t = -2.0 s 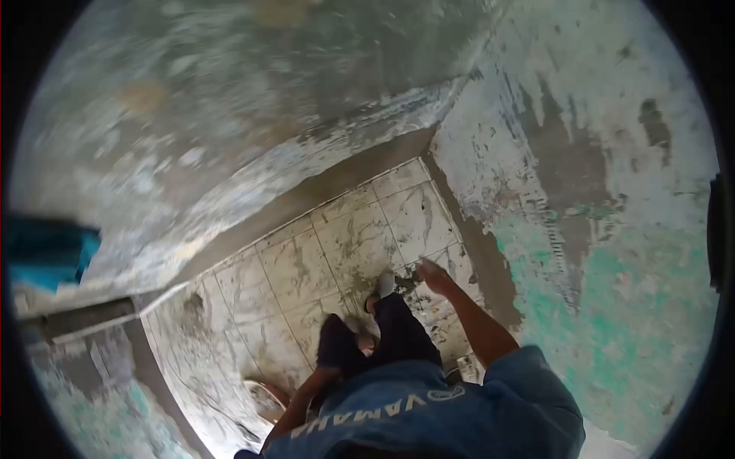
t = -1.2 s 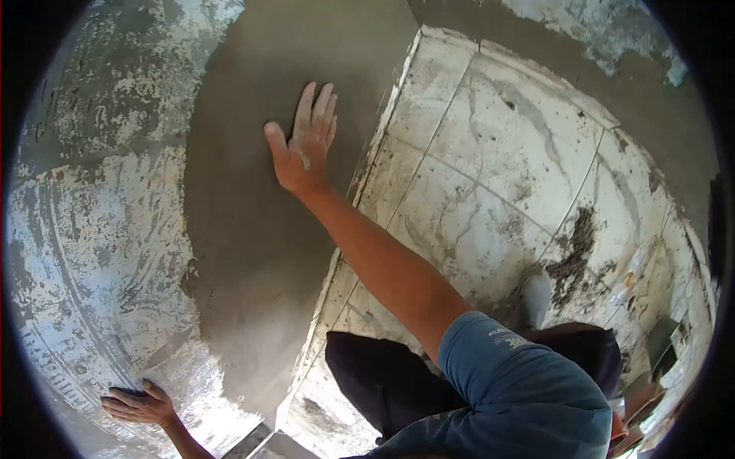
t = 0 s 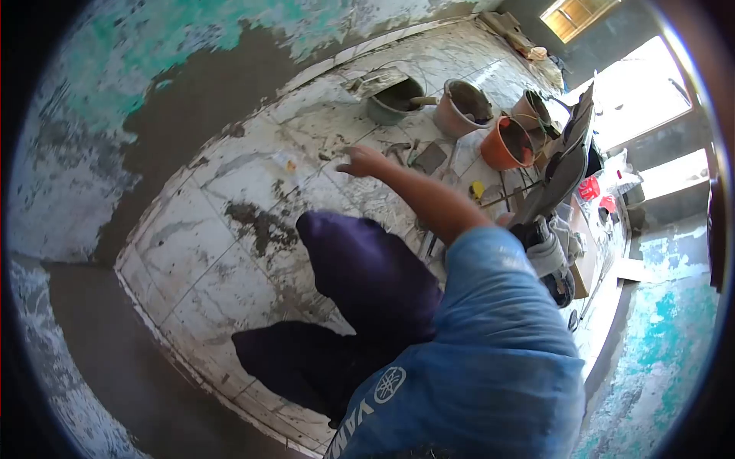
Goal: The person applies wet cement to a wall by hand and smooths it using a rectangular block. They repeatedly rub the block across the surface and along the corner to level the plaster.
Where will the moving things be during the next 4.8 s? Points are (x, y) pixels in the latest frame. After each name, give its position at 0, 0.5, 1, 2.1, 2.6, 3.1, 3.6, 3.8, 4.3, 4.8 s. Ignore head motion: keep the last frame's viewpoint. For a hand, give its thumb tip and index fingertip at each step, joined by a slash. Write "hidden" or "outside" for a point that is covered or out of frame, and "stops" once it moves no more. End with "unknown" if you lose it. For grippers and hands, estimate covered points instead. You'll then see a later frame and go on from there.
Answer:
rectangular cement-coated smoothing block: (428, 158) (428, 158) (434, 153) (136, 398) (105, 287) (89, 288) (94, 300) (88, 294) (92, 316) (107, 379)

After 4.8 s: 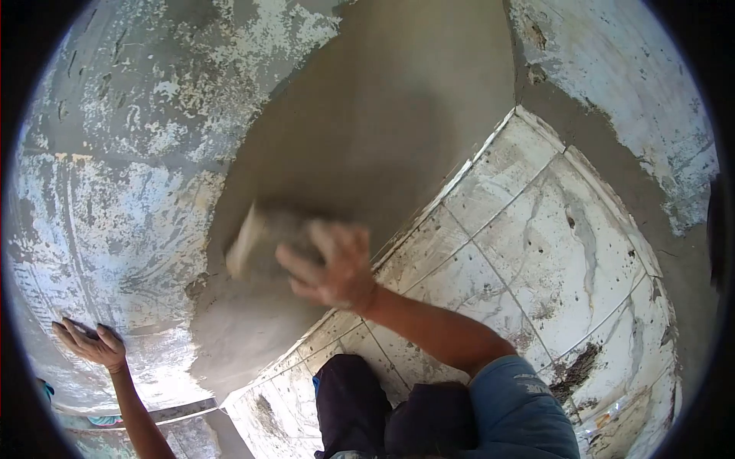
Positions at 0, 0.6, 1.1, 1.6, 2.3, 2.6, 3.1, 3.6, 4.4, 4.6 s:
rectangular cement-coated smoothing block: (276, 246) (244, 280) (263, 134) outside outside outside outside outside outside (384, 27)
right hand: (295, 262)/(301, 218) (268, 294)/(254, 251) (279, 200)/(294, 141) (426, 11)/outside (479, 3)/outside (378, 17)/outside (430, 9)/outside (396, 32)/outside (397, 8)/outside (344, 43)/outside

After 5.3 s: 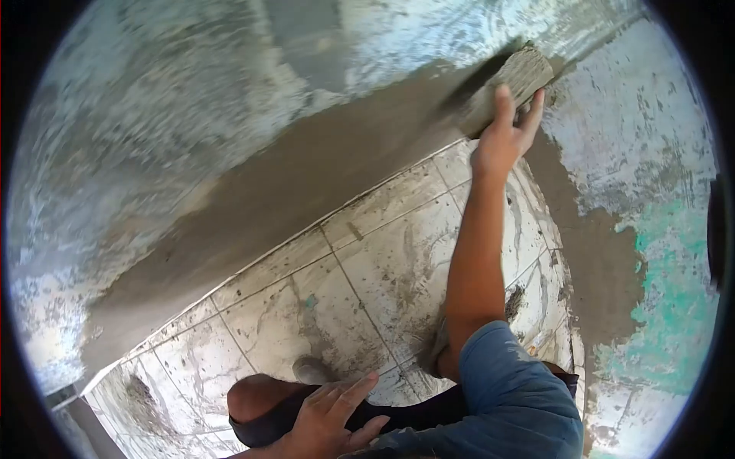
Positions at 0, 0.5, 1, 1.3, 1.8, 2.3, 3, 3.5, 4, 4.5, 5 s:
rectangular cement-coated smoothing block: (505, 92) (209, 282) (238, 216) (432, 98) (345, 136) (453, 190) (627, 286) outside outside outside outside
left hand: (382, 420)/(371, 375) (381, 424)/(365, 382) (380, 417)/(367, 378) (390, 407)/(381, 368) (394, 402)/(385, 362) (405, 421)/(402, 384) outside/(489, 435) (521, 442)/(520, 408) (510, 359)/(507, 341) (528, 349)/(526, 335) (528, 345)/(522, 330)
right hand: (492, 89)/(529, 88) (245, 291)/(258, 252) (249, 251)/(276, 208) (420, 120)/(463, 100) (321, 193)/(363, 148) (496, 206)/(435, 160) (644, 290)/(656, 240) (559, 458)/(554, 458) outside outside outside

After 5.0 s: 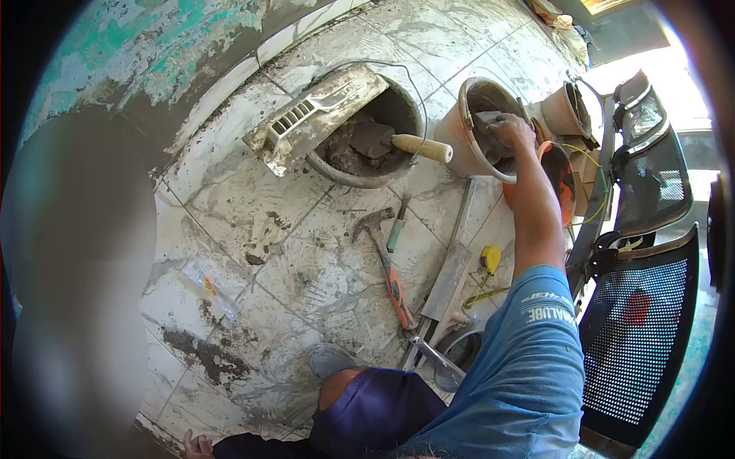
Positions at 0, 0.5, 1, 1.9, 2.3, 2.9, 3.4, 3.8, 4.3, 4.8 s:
rectangular cement-coated smoothing block: (491, 134) (510, 146) (211, 380) outside hidden hidden hidden hidden hidden hidden
left hand: (197, 437)/(191, 429) (205, 451)/(193, 441) outside outside unknown
right hand: (489, 131)/(497, 121) (509, 143)/(518, 131) (288, 398)/(153, 365) unknown

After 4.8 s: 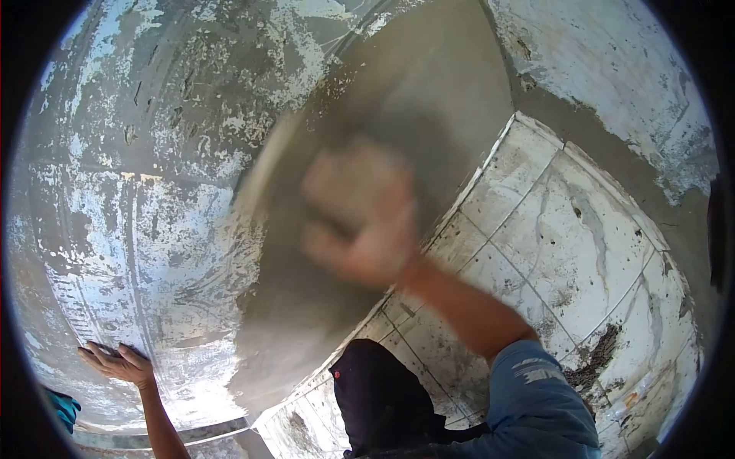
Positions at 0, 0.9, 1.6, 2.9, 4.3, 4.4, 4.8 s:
rectangular cement-coated smoothing block: (294, 186) (418, 69) (447, 45) (342, 211) (284, 252) (262, 300) (261, 338)
left hand: (118, 345)/(86, 342) (118, 345)/(87, 341) (117, 345)/(87, 341) (134, 361)/(109, 366) (298, 451)/(283, 427) (304, 450)/(287, 427) outside/(287, 439)
right hand: (317, 235)/(319, 177) (390, 91)/(429, 51) (432, 49)/(472, 22) (326, 231)/(361, 183) (277, 273)/(294, 230) (262, 316)/(268, 286) (276, 354)/(261, 336)

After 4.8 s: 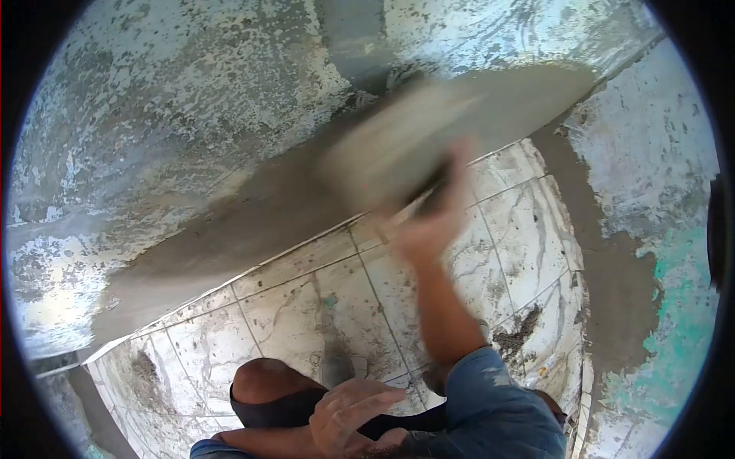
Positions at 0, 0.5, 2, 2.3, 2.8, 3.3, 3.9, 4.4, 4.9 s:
rectangular cement-coated smoothing block: (400, 149) (238, 224) (182, 271) (397, 159) (217, 300) (490, 111) (382, 170) (138, 321) (198, 242)
left hand: (408, 429)/(389, 394) (390, 420)/(383, 389) outside/(340, 439) outside/(349, 440) (396, 437)/(383, 408) (385, 444)/(364, 416) outside/(365, 441) outside outside/(300, 456)
right hand: (389, 194)/(444, 142) (258, 255)/(280, 195) (208, 293)/(207, 260) (362, 201)/(435, 150) (240, 317)/(222, 279) (480, 120)/(521, 106) (338, 198)/(409, 162) (166, 336)/(146, 305) (198, 276)/(224, 236)

